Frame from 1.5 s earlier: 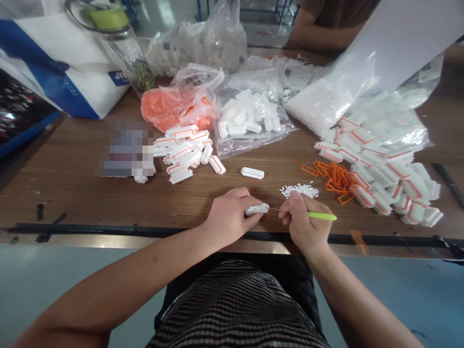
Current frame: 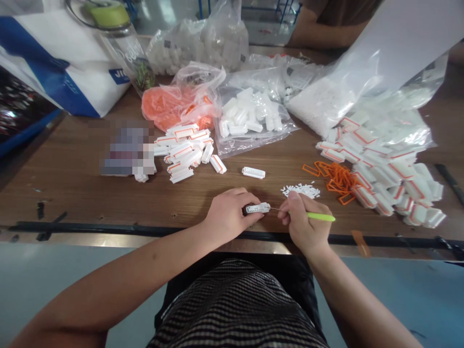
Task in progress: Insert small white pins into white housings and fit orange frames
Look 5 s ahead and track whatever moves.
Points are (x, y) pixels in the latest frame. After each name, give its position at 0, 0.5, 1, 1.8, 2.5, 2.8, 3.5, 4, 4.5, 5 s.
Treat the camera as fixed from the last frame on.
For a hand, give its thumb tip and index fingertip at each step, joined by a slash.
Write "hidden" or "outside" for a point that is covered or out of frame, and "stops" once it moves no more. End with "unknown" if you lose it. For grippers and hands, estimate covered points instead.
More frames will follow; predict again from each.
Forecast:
green-handled pick tool: (309, 215) (310, 214) (308, 212) (317, 213) (311, 214) (309, 210) (329, 203) (316, 199) (328, 241) (319, 227)
white plastic housing: (258, 208) (258, 208) (258, 209) (259, 208) (258, 209) (258, 208) (258, 209) (258, 209) (256, 203) (256, 183)
left hand: (264, 212)/(260, 208) (263, 212)/(259, 209) (263, 211)/(260, 209) (263, 211)/(260, 209) (263, 212)/(261, 209) (263, 212)/(260, 208) (260, 219)/(261, 205) (252, 219)/(250, 202) (258, 207)/(260, 199) (262, 187)/(257, 184)
right hand: (290, 193)/(281, 216) (294, 191)/(283, 215) (293, 191)/(281, 213) (300, 191)/(290, 215) (292, 192)/(285, 217) (288, 188)/(284, 215) (308, 183)/(299, 208) (295, 184)/(288, 211) (300, 231)/(292, 230) (305, 218)/(284, 211)

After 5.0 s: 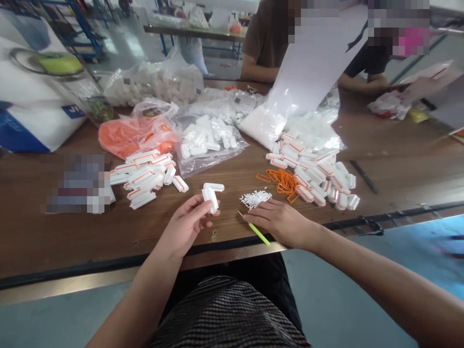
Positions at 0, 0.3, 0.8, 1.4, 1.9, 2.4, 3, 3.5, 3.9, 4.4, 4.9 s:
green-handled pick tool: (255, 229) (243, 234) stops
white plastic housing: (210, 199) (210, 199) (211, 203) (212, 204) (212, 204) (213, 206) (217, 209) stops
orange plastic frame: (264, 178) (264, 178) (255, 178) (254, 186) (256, 172) (253, 174) (221, 205) (219, 206) (219, 211) stops
left hand: (214, 203)/(214, 200) (214, 203)/(214, 194) (215, 206)/(215, 197) (214, 207)/(216, 198) (214, 207)/(216, 199) (215, 208)/(216, 202) (224, 214)/(220, 208) (223, 215)/(219, 208) (224, 216)/(220, 209) stops
right hand: (260, 223)/(244, 220) (269, 178)/(264, 180) (255, 174)/(254, 177) (256, 187)/(248, 182) (257, 175)/(254, 172) (255, 175)/(256, 177) (227, 211)/(227, 217) (225, 212)/(227, 218) (223, 208)/(228, 219) (221, 210)/(219, 209) (221, 211)/(219, 209)

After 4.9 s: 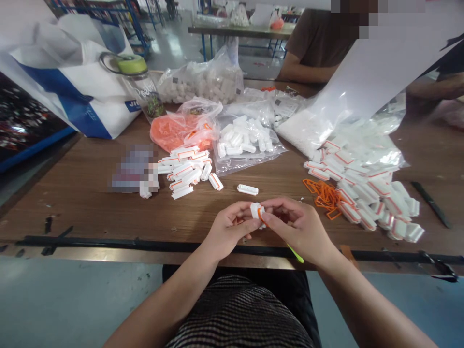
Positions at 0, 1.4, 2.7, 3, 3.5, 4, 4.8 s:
left hand: (263, 222)/(260, 211) (253, 208)/(256, 208) (256, 214)/(256, 200) (258, 217)/(256, 197) (259, 221)/(257, 196) (261, 220)/(259, 195) (259, 220)/(261, 200)
right hand: (262, 214)/(258, 211) (260, 223)/(255, 218) (264, 223)/(260, 224) (265, 221)/(261, 221) (261, 218)/(258, 219) (264, 215)/(260, 218) (263, 213)/(260, 212)

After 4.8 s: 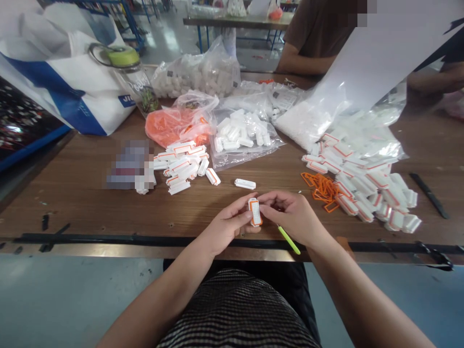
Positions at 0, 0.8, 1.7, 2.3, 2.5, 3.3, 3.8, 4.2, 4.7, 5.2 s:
white plastic housing: (254, 212) (251, 205) (250, 204) (250, 203) (252, 205) (253, 206) (257, 212) (258, 218) (185, 165) (177, 150)
orange plastic frame: (255, 213) (251, 205) (250, 204) (249, 203) (252, 205) (254, 206) (258, 212) (256, 218) (185, 165) (177, 150)
left hand: (255, 213)/(258, 194) (255, 213)/(253, 190) (256, 215)/(252, 188) (255, 210)/(253, 192) (254, 210)/(253, 190) (255, 214)/(257, 196) (259, 217)/(262, 194) (261, 221)/(265, 200) (195, 168)/(194, 153) (180, 154)/(182, 143)
right hand: (259, 206)/(257, 206) (258, 216)/(258, 215) (256, 213)/(259, 216) (264, 215)/(260, 217) (262, 223)/(255, 222) (261, 214)/(252, 211) (266, 207)/(258, 201) (264, 210)/(258, 214) (291, 214)/(288, 217) (338, 206)/(336, 207)

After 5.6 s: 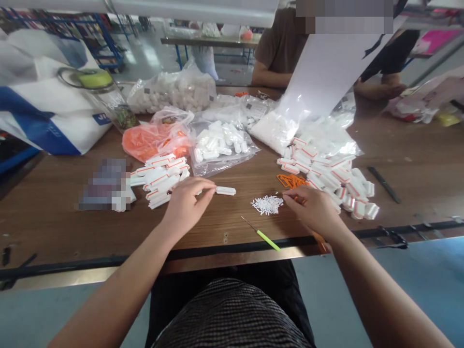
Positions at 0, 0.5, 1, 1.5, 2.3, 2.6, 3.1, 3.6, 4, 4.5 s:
white plastic housing: hidden hidden hidden (232, 157) (229, 202) (224, 211) (220, 221) (230, 219) stops
left hand: (213, 189)/(217, 190) (214, 196)/(218, 192) (203, 186)/(207, 188) (201, 186)/(205, 186) (214, 204)/(221, 200) (229, 219)/(223, 203) (221, 223)/(223, 219) (224, 219)/(230, 214) (223, 224)/(229, 219) (223, 227)/(225, 222)
right hand: (286, 196)/(283, 197) (236, 192)/(233, 188) (233, 161)/(231, 165) (237, 159)/(232, 156) (229, 208)/(232, 212) (226, 221)/(228, 218) (266, 234)/(264, 239) (284, 192)/(281, 197) (280, 193)/(278, 198) (271, 194)/(271, 197)

